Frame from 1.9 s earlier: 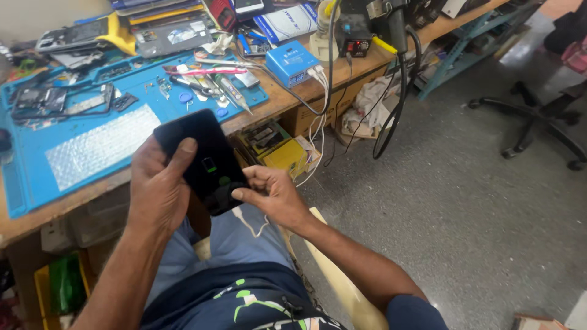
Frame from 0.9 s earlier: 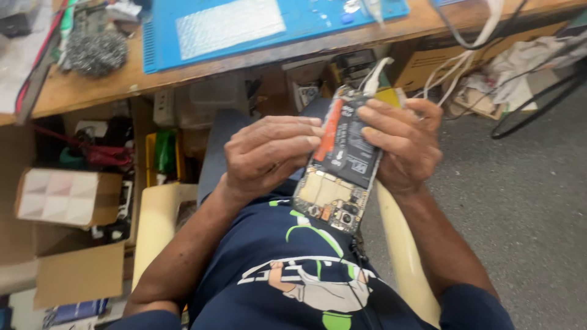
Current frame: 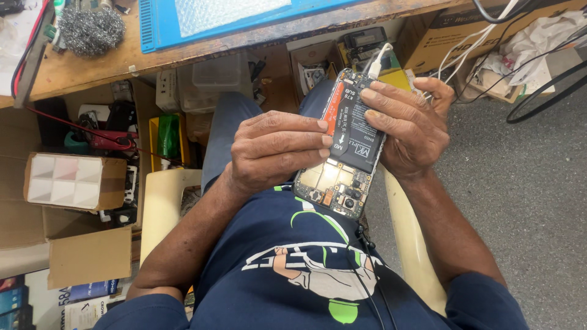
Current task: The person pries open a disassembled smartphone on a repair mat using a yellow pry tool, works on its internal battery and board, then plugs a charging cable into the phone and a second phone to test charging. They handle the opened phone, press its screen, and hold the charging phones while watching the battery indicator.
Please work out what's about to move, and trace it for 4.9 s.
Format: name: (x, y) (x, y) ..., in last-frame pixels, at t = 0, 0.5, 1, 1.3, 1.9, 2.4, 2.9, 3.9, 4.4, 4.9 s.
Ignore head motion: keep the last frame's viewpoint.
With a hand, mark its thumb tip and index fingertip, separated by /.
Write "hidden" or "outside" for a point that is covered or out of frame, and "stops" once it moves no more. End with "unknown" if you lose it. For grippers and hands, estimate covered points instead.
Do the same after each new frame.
black smartphone with back cover removed: (345, 147) (343, 147) (339, 151) (338, 152) (355, 186) (349, 186) (345, 178) (331, 73) (329, 72) (333, 68)
left hand: (321, 159)/(327, 157) (328, 170)/(335, 165) (330, 188)/(340, 190) (328, 192)/(339, 193) (338, 226)/(352, 226) (330, 198)/(332, 186) (322, 194)/(327, 188) (325, 51)/(330, 39) (328, 47)/(330, 29) (335, 40)/(338, 21)
right hand: (361, 120)/(370, 122) (356, 124)/(367, 123) (354, 127)/(358, 127) (350, 127)/(356, 128) (353, 136)/(359, 125) (348, 136)/(356, 129) (345, 128)/(354, 126) (325, 124)/(327, 106) (324, 122)/(328, 105) (328, 118)/(330, 101)

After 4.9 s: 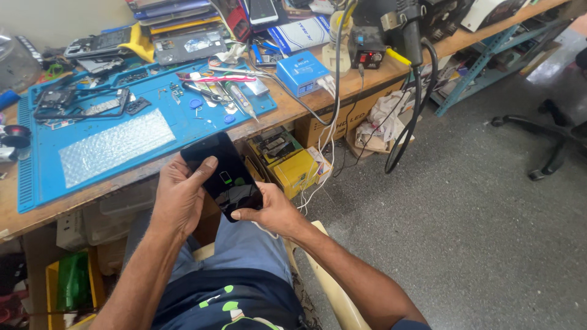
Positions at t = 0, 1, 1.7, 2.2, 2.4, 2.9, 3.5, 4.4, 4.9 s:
black smartphone with back cover removed: (223, 177) (229, 172) (252, 153) (243, 158) (231, 155) (240, 147) (238, 145) (238, 149) (236, 151)
left hand: (213, 159)/(212, 145) (213, 144)/(216, 130) (244, 176)/(246, 157) (239, 184)/(238, 169) (229, 182)/(228, 165) (239, 192)/(237, 182) (239, 193)/(238, 183) (239, 194)/(236, 176) (180, 120)/(237, 111)
right hand: (233, 217)/(232, 202) (235, 212)/(237, 195) (251, 195)/(252, 177) (243, 200)/(245, 180) (250, 190)/(249, 173) (256, 183)/(256, 169) (254, 189)/(254, 175) stops

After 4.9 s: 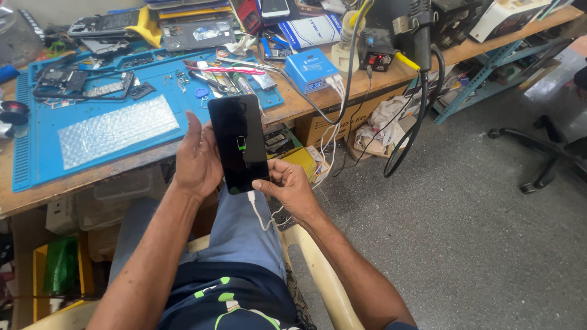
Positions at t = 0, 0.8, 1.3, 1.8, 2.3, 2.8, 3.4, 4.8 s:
black smartphone with back cover removed: (240, 144) (247, 146) (246, 145) (255, 142) (257, 238) (255, 248) (247, 243) (240, 225)
left hand: (186, 108)/(243, 104) (205, 114)/(251, 104) (246, 192)/(249, 164) (241, 173)/(239, 155) (237, 212)/(236, 205) (212, 215)/(231, 137) (154, 165)/(188, 121) (236, 210)/(223, 207)
right hand: (254, 183)/(254, 171) (256, 183)/(251, 163) (256, 181)/(253, 162) (259, 177)/(259, 163) (257, 203)/(265, 196) (255, 211)/(263, 205) (253, 210)/(260, 206) (253, 200)/(252, 201)

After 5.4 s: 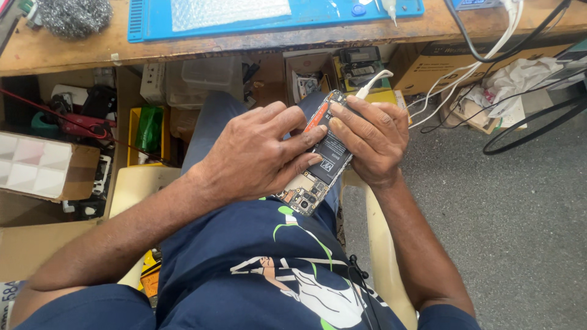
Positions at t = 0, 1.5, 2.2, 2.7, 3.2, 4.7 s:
black smartphone with back cover removed: (321, 154) (321, 147) (323, 142) (322, 144) stops
left hand: (320, 161)/(324, 129) (320, 137)/(333, 110) (321, 139)/(326, 113) (321, 138)/(325, 116) (322, 138)/(325, 118) (304, 130)/(316, 116)
right hand: (335, 132)/(332, 126) (341, 125)/(332, 119) (327, 119)/(367, 66) (325, 122)/(355, 71) (340, 116)/(357, 75) (318, 125)/(335, 82)

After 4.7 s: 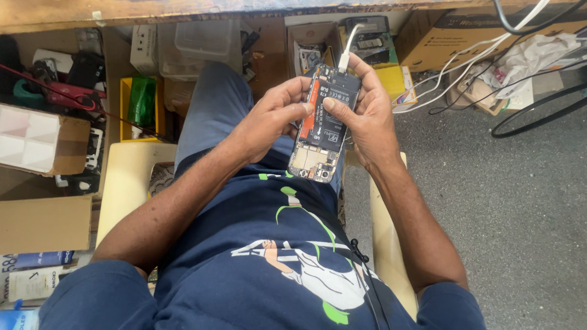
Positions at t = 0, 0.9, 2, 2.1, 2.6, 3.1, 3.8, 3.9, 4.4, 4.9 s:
black smartphone with back cover removed: (325, 123) (325, 123) (332, 137) (331, 139) (325, 143) (325, 144) (331, 119) stops
left hand: (310, 108)/(323, 93) (314, 116)/(323, 95) (340, 148)/(386, 63) (342, 150)/(387, 65) (328, 167)/(375, 95) (317, 170)/(377, 92) (322, 107)/(327, 74) (321, 112)/(324, 76) (324, 111)/(324, 79) (324, 114)/(322, 81)
right hand: (325, 103)/(345, 55) (327, 101)/(347, 56) (330, 107)/(334, 77) (328, 106)/(328, 79) (323, 106)/(319, 89) (324, 107)/(317, 90) (331, 98)/(338, 75) stops

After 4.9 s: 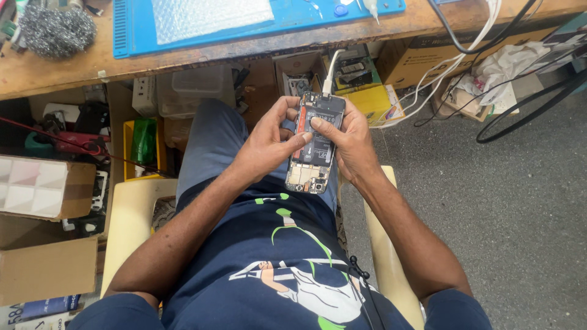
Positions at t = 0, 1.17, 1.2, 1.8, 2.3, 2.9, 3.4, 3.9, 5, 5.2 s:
black smartphone with back cover removed: (316, 143) (316, 144) (316, 144) (317, 145) (306, 144) (312, 141) (342, 90) (329, 93) (319, 110) (319, 110)
left hand: (310, 136)/(306, 107) (311, 139)/(309, 108) (312, 139)/(309, 108) (312, 141)/(309, 109) (299, 129)/(304, 108) (294, 108)/(311, 117) (327, 104)/(327, 70) (319, 100)/(323, 80) (312, 106)/(320, 92) (312, 107)/(319, 93)
right hand: (316, 121)/(320, 103) (319, 119)/(324, 103) (319, 119)/(324, 103) (318, 117)/(322, 104) (354, 106)/(356, 78) (318, 132)/(320, 120) (333, 109)/(336, 97) (326, 113)/(328, 100) (343, 115)/(340, 113) (342, 116)/(340, 114)

